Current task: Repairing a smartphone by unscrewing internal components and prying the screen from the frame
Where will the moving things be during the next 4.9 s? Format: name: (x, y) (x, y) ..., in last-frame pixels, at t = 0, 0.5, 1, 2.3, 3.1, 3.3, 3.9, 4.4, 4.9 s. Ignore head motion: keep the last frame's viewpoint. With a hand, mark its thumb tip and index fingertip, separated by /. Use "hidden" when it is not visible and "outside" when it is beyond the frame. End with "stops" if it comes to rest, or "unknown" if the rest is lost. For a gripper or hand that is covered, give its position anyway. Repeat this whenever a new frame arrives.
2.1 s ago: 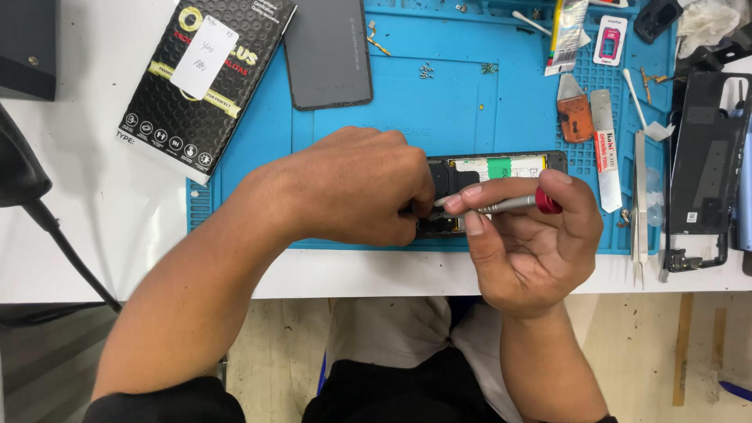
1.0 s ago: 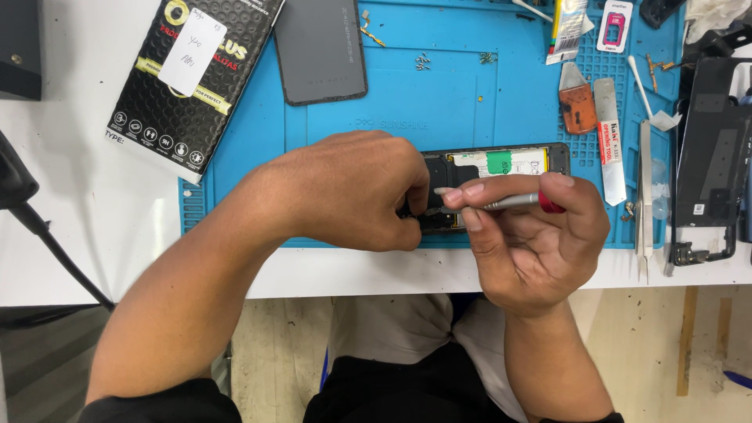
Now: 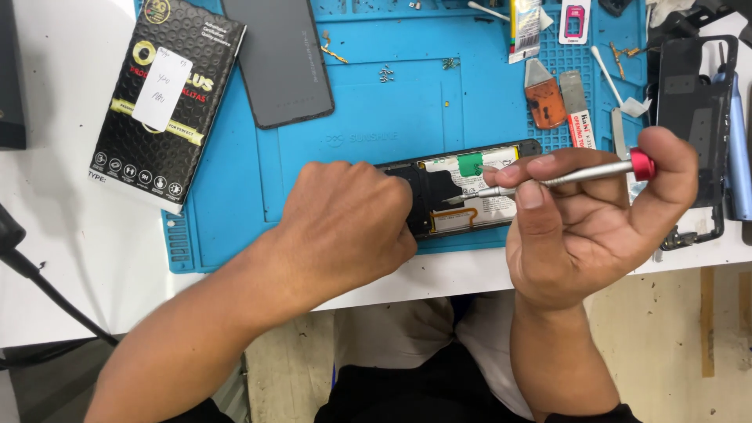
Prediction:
silver precision screwdriver with red cap: (555, 181) (632, 163) (640, 158) hidden (622, 157) (622, 157) (620, 157) (622, 159) (445, 223)
left hand: (380, 223)/(361, 227) (366, 228)/(376, 236) (366, 218)/(382, 229) (378, 65)/(386, 62) (381, 63)/(390, 53) (381, 62)/(390, 52) (381, 61)/(390, 53) (379, 65)/(391, 50) (417, 154)/(385, 138)
right hand: (538, 182)/(650, 142) (597, 159)/(731, 127) (625, 151)/(750, 127) unknown

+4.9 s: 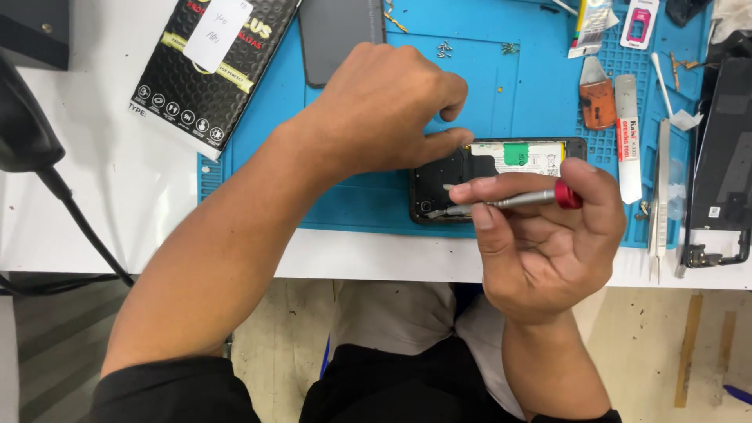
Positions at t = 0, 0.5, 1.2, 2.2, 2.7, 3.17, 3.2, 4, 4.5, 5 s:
silver precision screwdriver with red cap: (505, 203) (485, 207) (477, 203) (473, 218) (475, 210) (476, 210) (476, 210) (475, 214) (479, 207) (482, 205)
left hand: (464, 137)/(435, 117) (461, 141)/(427, 130) stops
right hand: (488, 204)/(575, 160) (466, 210)/(538, 169) (469, 209)/(511, 179) (457, 224)/(485, 207) (471, 219)/(499, 190) (466, 217)/(494, 191) (468, 219)/(494, 190) (450, 229)/(492, 204) (471, 216)/(511, 184) (471, 217)/(518, 176)

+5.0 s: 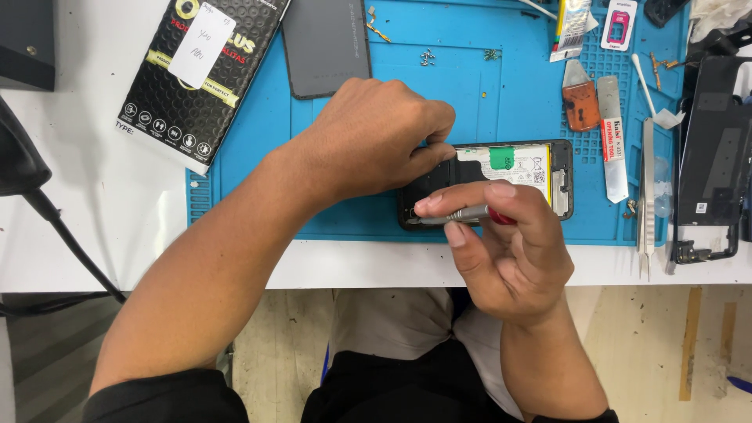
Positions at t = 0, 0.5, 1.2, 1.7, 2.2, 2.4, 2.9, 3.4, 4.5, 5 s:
silver precision screwdriver with red cap: (463, 215) (459, 221) (461, 223) (462, 220) (465, 214) (468, 210) (488, 207) (508, 196) (448, 217) (455, 211)
left hand: (444, 148)/(415, 143) (447, 150)/(418, 143) (445, 150)/(419, 143) (445, 150)/(420, 141) (445, 149)/(417, 141) (446, 155)/(421, 145) (402, 167)/(408, 194) (407, 217)/(410, 221) (425, 58)/(433, 59) (424, 62)/(422, 65)
right hand: (454, 227)/(495, 187) (431, 238)/(485, 208) (448, 232)/(478, 207) (434, 236)/(485, 204) (450, 226)/(500, 187) (448, 222)/(502, 188) (467, 219)/(540, 170) (483, 208)/(577, 154) (429, 217)/(468, 208) (429, 216)/(481, 193)

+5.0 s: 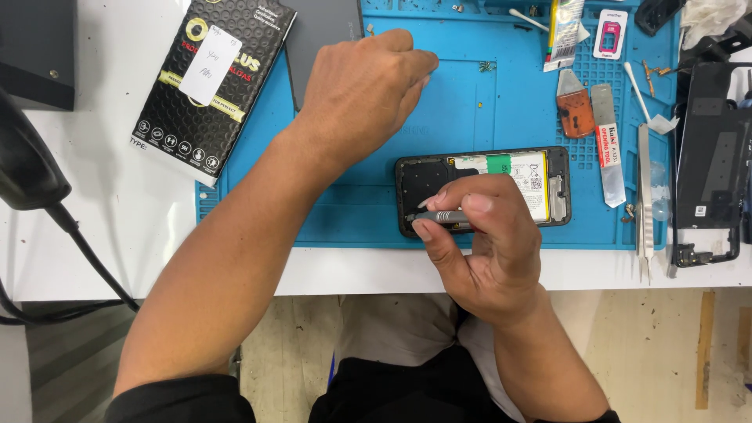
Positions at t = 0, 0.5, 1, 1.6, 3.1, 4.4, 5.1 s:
silver precision screwdriver with red cap: (449, 217) (453, 221) (450, 222) (455, 222) (466, 206) (480, 210) (482, 196)
left hand: (420, 75)/(418, 78) (414, 86)/(426, 69) (422, 110)/(428, 102) (425, 122)/(431, 116) (430, 142)/(428, 132) (386, 210)/(398, 221) (376, 146)/(390, 158)
right hand: (426, 222)/(471, 200) (433, 223)/(471, 207) (445, 229)/(468, 207) (433, 238)/(477, 212) (439, 225)/(502, 180) (457, 218)/(526, 185) (465, 203)/(539, 171)

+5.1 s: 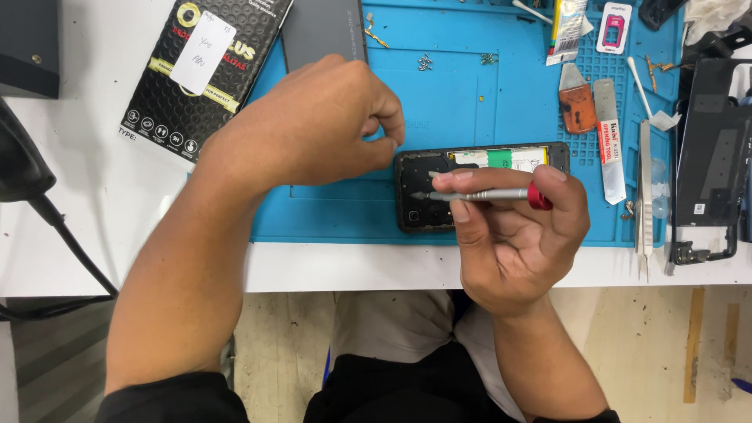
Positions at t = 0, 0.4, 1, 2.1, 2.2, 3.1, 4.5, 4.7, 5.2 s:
silver precision screwdriver with red cap: (484, 195) (478, 191) (441, 196) (415, 200) (414, 200) (466, 179) (457, 176) (458, 182) (454, 182)
left hand: (375, 141)/(389, 154) (393, 115)/(398, 126) (418, 67)/(419, 69) (429, 87)/(440, 65) (429, 89)/(438, 66) (398, 148)/(403, 151) (385, 177)/(405, 179) (386, 178)/(400, 184) (384, 187)/(402, 190)
right hand: (466, 201)/(545, 170) (463, 197)/(533, 169) (422, 196)/(453, 186) (422, 205)/(421, 192) (422, 205)/(418, 192) (448, 185)/(497, 154) (449, 185)/(493, 147) (440, 186)/(491, 160) (443, 189)/(484, 160)

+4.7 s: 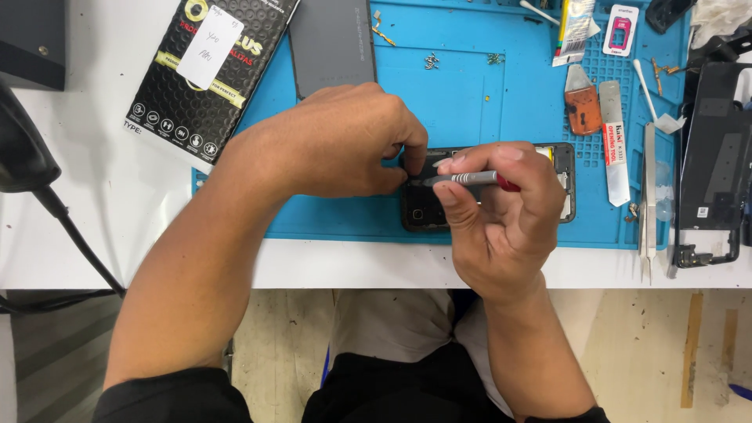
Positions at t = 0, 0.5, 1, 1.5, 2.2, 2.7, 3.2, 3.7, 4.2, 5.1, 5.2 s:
silver precision screwdriver with red cap: (468, 179) (464, 179) (457, 185) (458, 182) (471, 179) (475, 179) (479, 178) (533, 173) (580, 183) stops
left hand: (394, 175)/(407, 181) (391, 184)/(409, 188) (389, 183)/(401, 176) (390, 181)/(404, 183) (386, 185)/(405, 174) (389, 189)/(404, 179) (391, 190)/(407, 185) (395, 183)/(392, 189) (399, 190)/(384, 182) (393, 148)/(384, 141) (393, 115)/(392, 111)
right hand: (449, 183)/(502, 157) (451, 186)/(496, 156) (450, 200)/(480, 166) (450, 196)/(484, 164) (456, 195)/(514, 147) (459, 189)/(522, 151) (462, 190)/(529, 145) (514, 181)/(624, 144) (562, 185)/(702, 177) (567, 182)/(706, 171) (565, 182)/(704, 168)

